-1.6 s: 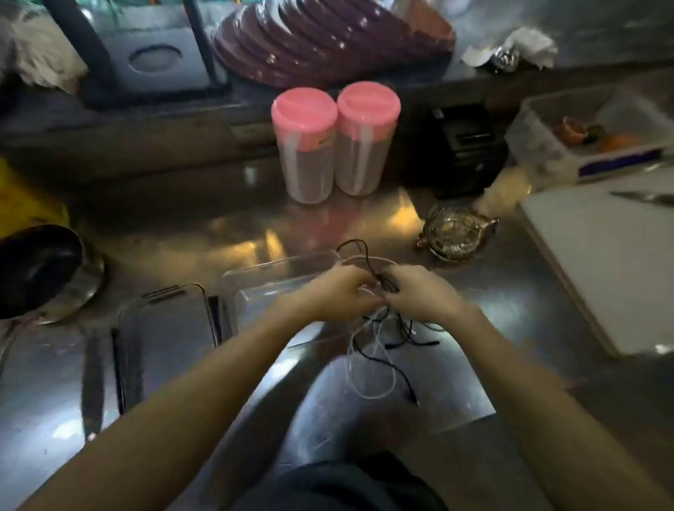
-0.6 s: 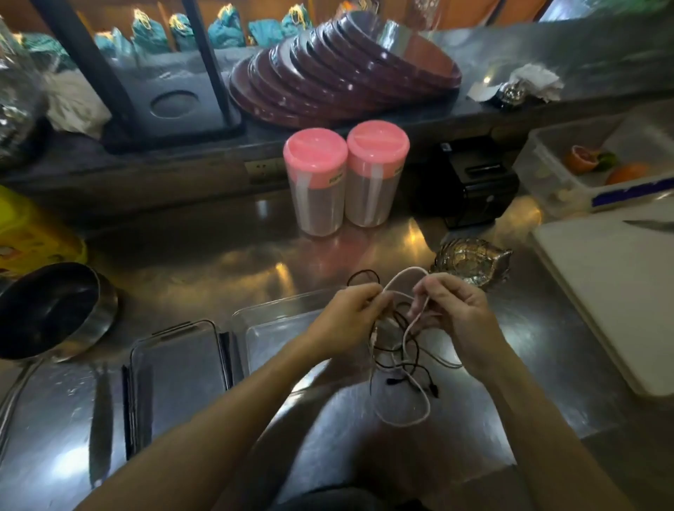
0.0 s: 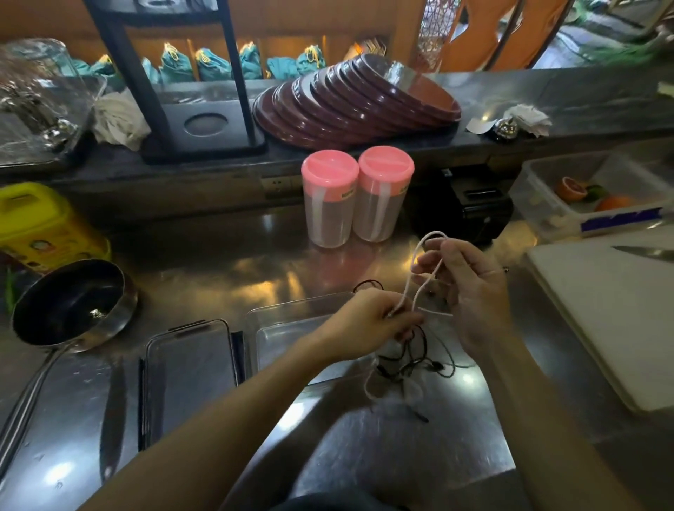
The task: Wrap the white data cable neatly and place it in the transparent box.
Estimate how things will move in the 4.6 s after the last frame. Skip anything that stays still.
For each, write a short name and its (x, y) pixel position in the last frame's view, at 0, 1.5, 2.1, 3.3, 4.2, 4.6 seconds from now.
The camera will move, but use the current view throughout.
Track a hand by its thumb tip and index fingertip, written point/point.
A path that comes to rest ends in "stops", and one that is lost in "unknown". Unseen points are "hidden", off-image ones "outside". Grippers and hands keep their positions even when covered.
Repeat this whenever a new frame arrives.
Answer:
white data cable: (419, 276) (284, 357) (285, 298) (289, 310) (279, 294) (300, 322)
left hand: (418, 312)/(408, 328) (276, 386)/(263, 363) (283, 270)/(304, 278) (246, 259)/(254, 260) (273, 273)/(293, 277) (300, 291)/(319, 304)
right hand: (451, 243)/(431, 245) (301, 268)/(289, 271) (284, 299)/(282, 311) (303, 317)/(314, 334) (280, 302)/(278, 321) (310, 303)/(328, 316)

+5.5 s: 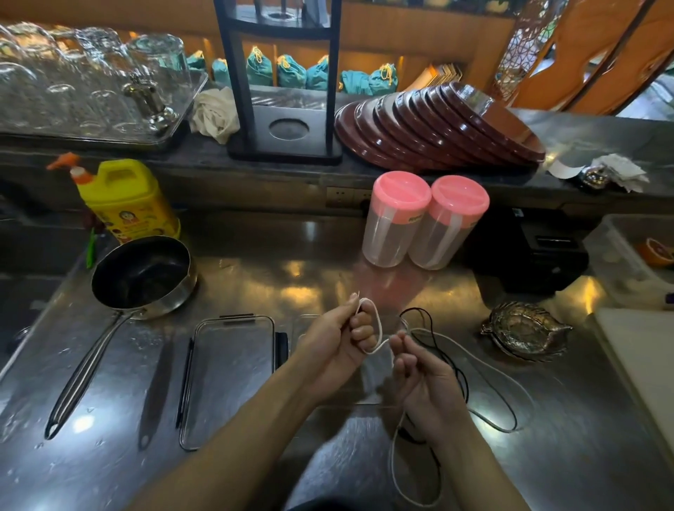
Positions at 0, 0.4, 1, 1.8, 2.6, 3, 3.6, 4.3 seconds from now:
white data cable: (374, 327) (373, 335) (364, 344) (361, 348) (364, 349) (370, 350) (360, 353) (362, 346)
left hand: (362, 295)/(371, 308) (362, 304)/(372, 321) (358, 312)/(368, 334) (353, 328)/(361, 347) (353, 325)/(358, 340) (366, 316)/(374, 334) (359, 318)/(362, 338) (359, 333)/(362, 351)
right hand: (405, 346)/(394, 336) (391, 329)/(368, 324) (368, 347)/(368, 352) (356, 361)/(364, 346) (385, 341)/(376, 336) (372, 352)/(360, 349) (363, 356)/(349, 352) (363, 348)/(364, 349)

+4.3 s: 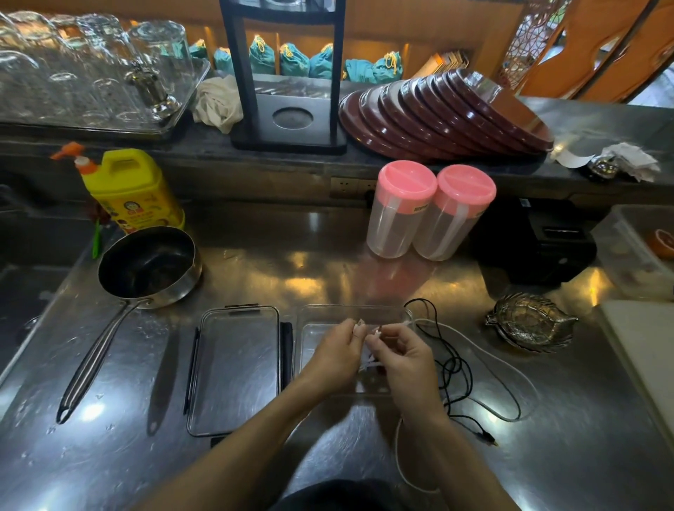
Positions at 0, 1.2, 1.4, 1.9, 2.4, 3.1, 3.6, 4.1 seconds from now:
white data cable: (368, 335) (365, 355) (365, 352) (363, 346) (363, 344) (366, 342) (363, 345) (359, 346)
left hand: (364, 322)/(367, 340) (364, 332)/(368, 334) (364, 332)/(360, 335) (363, 342)/(364, 332) (354, 331)/(358, 331) (367, 331)/(369, 327) (364, 336)/(364, 330) (358, 337)/(356, 344)

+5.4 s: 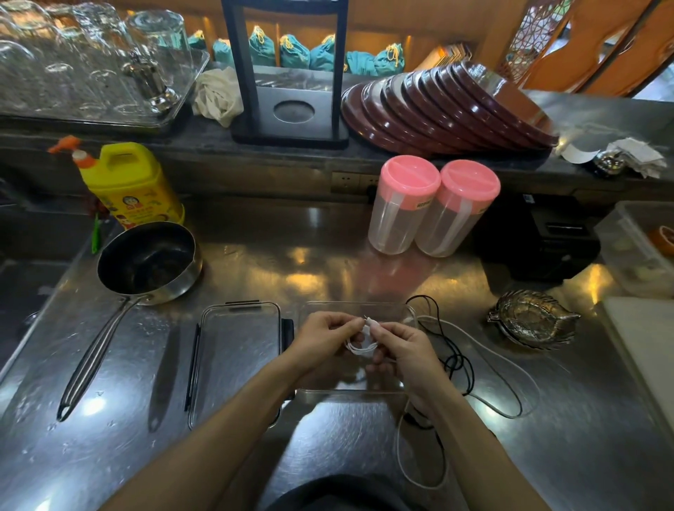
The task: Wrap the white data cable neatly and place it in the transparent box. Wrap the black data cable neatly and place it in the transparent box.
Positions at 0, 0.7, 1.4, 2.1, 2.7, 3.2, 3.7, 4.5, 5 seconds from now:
white data cable: (362, 338) (348, 337) (331, 328) (322, 331) stops
black data cable: (455, 366) (455, 366) (455, 366) (455, 366) (451, 397) (496, 330) (576, 303) (395, 326) (352, 316)
left hand: (362, 320)/(368, 326) (338, 342)/(348, 341) (322, 335)/(328, 319) (440, 405)/(447, 411) (443, 436)/(437, 418) (491, 343)/(485, 355) (571, 310)/(579, 321) (402, 280)/(416, 293) (357, 235)/(402, 267)
right hand: (370, 327)/(363, 332) (356, 335)/(351, 342) (348, 342)/(341, 344) (489, 364)/(485, 359) (480, 415)/(472, 419) (587, 307)/(577, 299) outside (393, 295)/(380, 308) (352, 334)/(368, 360)

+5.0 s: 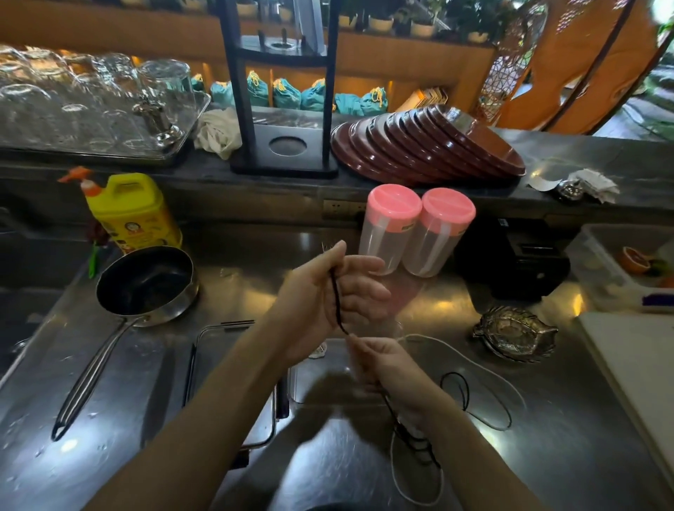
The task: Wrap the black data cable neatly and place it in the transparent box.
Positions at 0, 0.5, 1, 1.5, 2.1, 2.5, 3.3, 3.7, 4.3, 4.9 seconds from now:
black data cable: (343, 325) (336, 310) (331, 321) (326, 299) (357, 332) (346, 307) (363, 310) (353, 305) (351, 317) (354, 321)
left hand: (347, 247)/(386, 274) (322, 295)/(355, 317) (336, 274)/(358, 291) (321, 259)/(352, 272) (369, 304)/(389, 335) (344, 293)/(365, 309) (370, 311)/(381, 327) (347, 293)/(363, 307) (359, 286)/(374, 307) (352, 283)/(353, 304)
right hand: (344, 339)/(359, 364) (344, 291)/(342, 314) (365, 320)/(392, 324) (329, 307)/(338, 335) (350, 287)/(368, 303) (368, 285)/(359, 302) (373, 275)/(368, 293) (363, 292)/(360, 308) (355, 333)/(357, 335) (365, 313)/(354, 328)

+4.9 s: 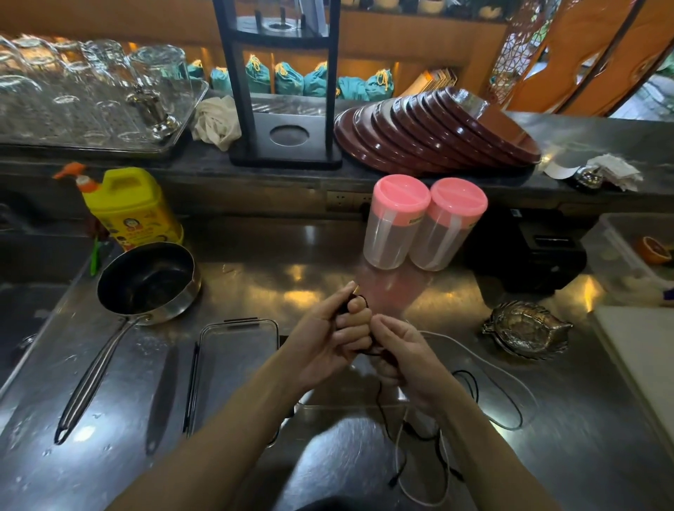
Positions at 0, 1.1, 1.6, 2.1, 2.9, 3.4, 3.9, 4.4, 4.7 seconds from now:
black data cable: (360, 321) (350, 317) (375, 339) (356, 303) (374, 340) (382, 338) (377, 318) (368, 314) (369, 316)
left hand: (357, 285)/(358, 308) (332, 276)/(344, 299) (376, 306)/(386, 338) (346, 283)/(363, 292) (369, 305)/(389, 346) (379, 317)/(390, 332) (366, 294)/(378, 303) (350, 289)/(361, 296) (353, 289)/(361, 296)
right hand: (371, 316)/(360, 332) (383, 344)/(411, 366) (366, 291)/(386, 305) (347, 342)/(343, 361) (386, 312)/(387, 332) (364, 370)/(353, 376) (418, 355)/(404, 335) (404, 341)/(393, 334) (412, 333)/(395, 334)

